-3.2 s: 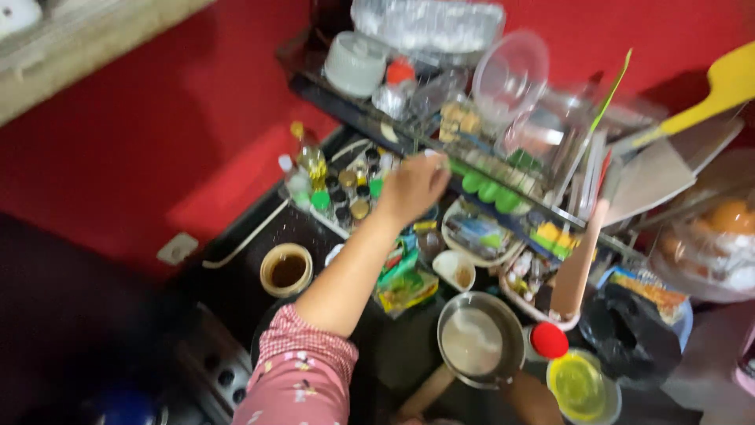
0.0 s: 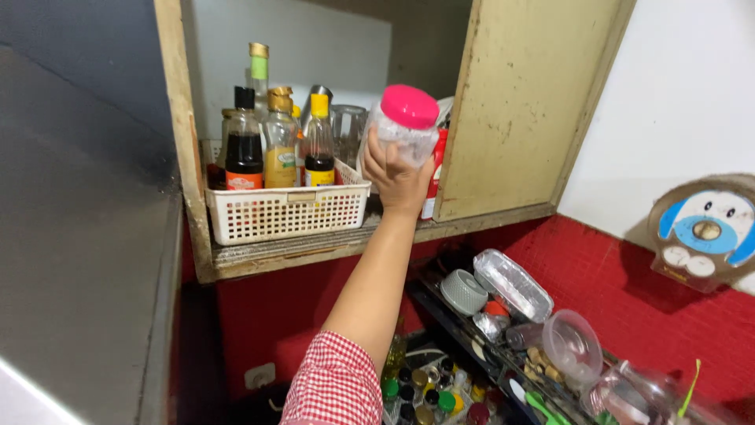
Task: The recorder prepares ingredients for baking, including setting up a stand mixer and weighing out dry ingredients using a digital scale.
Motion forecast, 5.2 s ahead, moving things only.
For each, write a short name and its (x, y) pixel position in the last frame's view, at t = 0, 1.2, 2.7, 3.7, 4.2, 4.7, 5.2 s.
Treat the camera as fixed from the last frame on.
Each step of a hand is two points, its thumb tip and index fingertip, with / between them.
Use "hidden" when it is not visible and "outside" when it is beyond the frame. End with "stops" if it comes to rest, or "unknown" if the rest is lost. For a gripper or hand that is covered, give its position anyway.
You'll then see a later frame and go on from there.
clear jar with pink lid: (401, 132) outside outside stops
left hand: (435, 153)/(395, 143) outside outside outside outside outside outside

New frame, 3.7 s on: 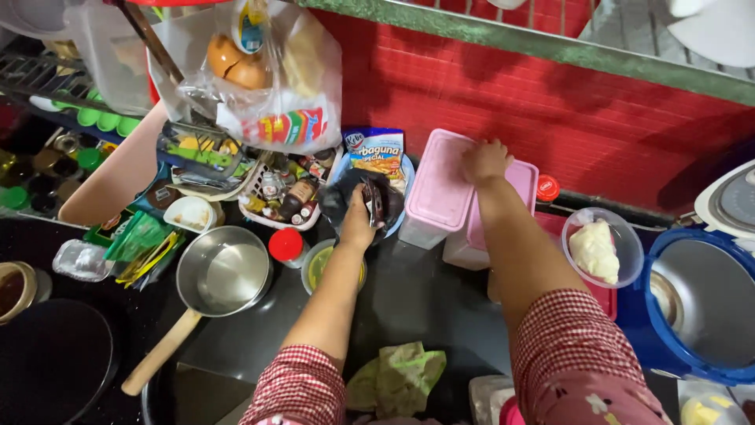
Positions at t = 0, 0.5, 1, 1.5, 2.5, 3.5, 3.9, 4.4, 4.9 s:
black and red Nescafe packet: (374, 203) (359, 199) stops
pink rectangular container lid: (444, 179) (446, 188) (449, 187) (622, 273) (634, 415) (548, 341) (593, 353) (628, 414) (584, 285)
red and brown flour bag: hidden hidden hidden (443, 199) (437, 188) (449, 299) (425, 289) stops
small dark plastic packet: hidden hidden hidden hidden hidden (453, 219) (453, 227) (453, 237) (453, 245)
left hand: (382, 224)/(362, 184) (417, 236)/(398, 206) (459, 242)/(406, 207) (421, 210)/(432, 191) (435, 181)/(431, 179) (439, 319)/(435, 311) (463, 228)/(464, 222) (454, 186)/(448, 184) (450, 273)/(452, 267)
right hand: (469, 151)/(481, 141) (480, 151)/(482, 150) (448, 149)/(472, 139) (725, 248)/(677, 224) outside/(723, 411) (639, 357)/(613, 320) (711, 373)/(667, 353) outside (687, 269)/(677, 267)

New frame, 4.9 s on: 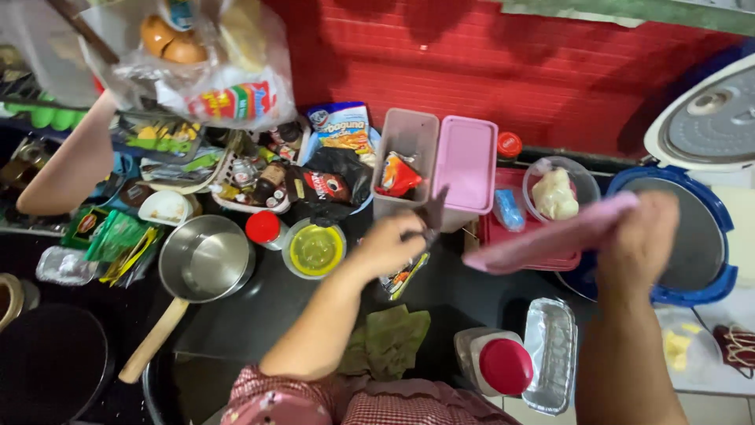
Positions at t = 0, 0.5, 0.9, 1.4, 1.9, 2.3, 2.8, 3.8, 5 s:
aluminium foil tray: (549, 355) (549, 355) (549, 355) (549, 355) (549, 355) (549, 355) (630, 371) (392, 320) outside
pink rectangular container lid: (550, 235) (423, 164) (416, 155) (412, 151) (420, 149) (420, 149) (420, 149) (420, 149) hidden
red and brown flour bag: (403, 274) (403, 274) (403, 274) (403, 274) (403, 274) (407, 249) (439, 263) (365, 376) outside
small dark plastic packet: (429, 218) (467, 298) (467, 298) (467, 298) (467, 298) (467, 298) (467, 298) (472, 296) outside
left hand: (423, 242)/(424, 236) (424, 273)/(413, 264) (423, 201)/(414, 169) (413, 198)/(395, 162) (382, 246)/(374, 241) (388, 238)/(377, 244) (405, 261)/(405, 254) (363, 302)/(369, 311) outside
right hand: (638, 205)/(630, 205) (437, 106)/(436, 106) (426, 108)/(420, 107) (427, 112)/(419, 103) (525, 223)/(524, 205) (568, 395)/(599, 402) (613, 401)/(613, 405) (498, 304)/(532, 292) outside

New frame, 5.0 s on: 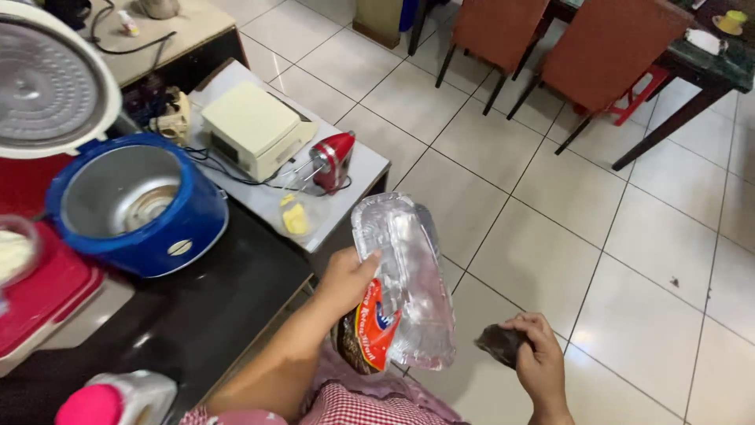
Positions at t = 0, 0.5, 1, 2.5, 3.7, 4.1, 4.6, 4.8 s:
aluminium foil tray: (405, 280) (533, 151) (564, 50) (349, 56) (351, 26) stops
red and brown flour bag: (366, 331) (500, 185) (533, 93) (383, 77) (412, 117) stops
small dark plastic packet: (501, 344) (582, 214) (590, 90) outside outside outside outside outside
left hand: (378, 255)/(383, 257) (501, 146)/(493, 150) (529, 62)/(517, 77) (359, 99)/(364, 103) (420, 107)/(434, 114) (406, 120)/(422, 141) (402, 123)/(419, 138) (407, 123)/(418, 137)
right hand: (524, 346)/(506, 329) (577, 209)/(573, 212) (574, 99)/(580, 101) outside (364, 26)/(355, 35) (356, 57)/(348, 73) (332, 46)/(326, 58) (297, 47)/(289, 50)

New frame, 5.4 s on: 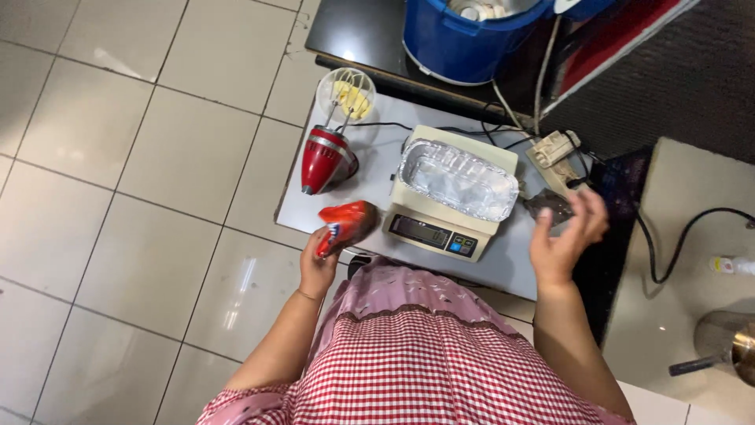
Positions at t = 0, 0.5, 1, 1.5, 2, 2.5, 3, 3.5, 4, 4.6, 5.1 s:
red and brown flour bag: (347, 224) (368, 279) (411, 261) (425, 280) (398, 261) (384, 291) (370, 305) (407, 220) (380, 204) (403, 231) (387, 207)
left hand: (342, 246)/(331, 229) (336, 265)/(347, 251) (355, 244)/(360, 222) (411, 250)/(431, 241) (385, 233)/(378, 213) (381, 255)/(364, 229) (361, 259)/(373, 237) (359, 240)/(372, 220) (323, 209)/(354, 191) (365, 223)/(375, 210) (346, 214)/(358, 193)
right hand: (539, 212)/(563, 194) (394, 267)/(387, 260) (479, 260)/(477, 259) (491, 250)/(478, 250) (441, 277)/(437, 253) (434, 326)/(440, 320) (422, 332)/(415, 286) (481, 198)/(476, 204) (460, 244)/(454, 217) (490, 214)/(482, 211) (454, 241)/(450, 235)

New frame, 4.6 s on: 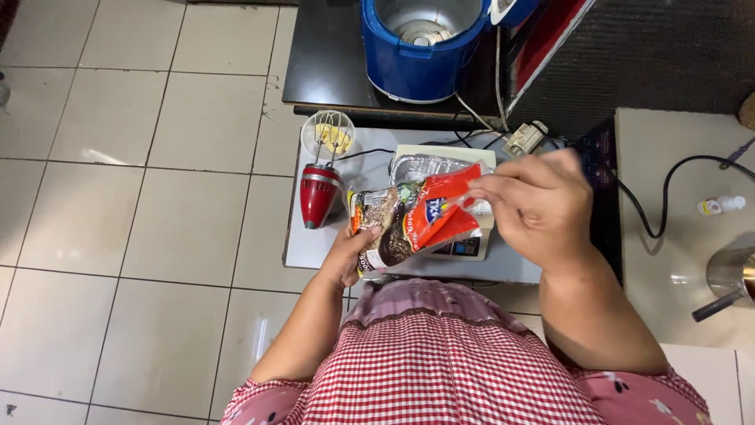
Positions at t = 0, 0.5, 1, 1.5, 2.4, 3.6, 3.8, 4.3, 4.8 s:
red and brown flour bag: (413, 220) (393, 205) (379, 194) (377, 202) (379, 192) (426, 163) (426, 163) (427, 159) (431, 160)
left hand: (374, 228)/(380, 216) (354, 224)/(362, 204) (349, 223)/(347, 202) (347, 227)/(347, 205) (345, 215)/(341, 196) (411, 172)/(396, 141) (412, 173)/(395, 141) (407, 166)/(389, 136) (410, 169)/(392, 141)
right hand: (488, 185)/(481, 182) (461, 223)/(456, 219) (450, 203)/(466, 202) (463, 210)/(456, 206) (471, 176)/(456, 175) (467, 194)/(460, 193) (464, 190)/(457, 191) (481, 183)/(473, 184) (488, 183)/(480, 183)

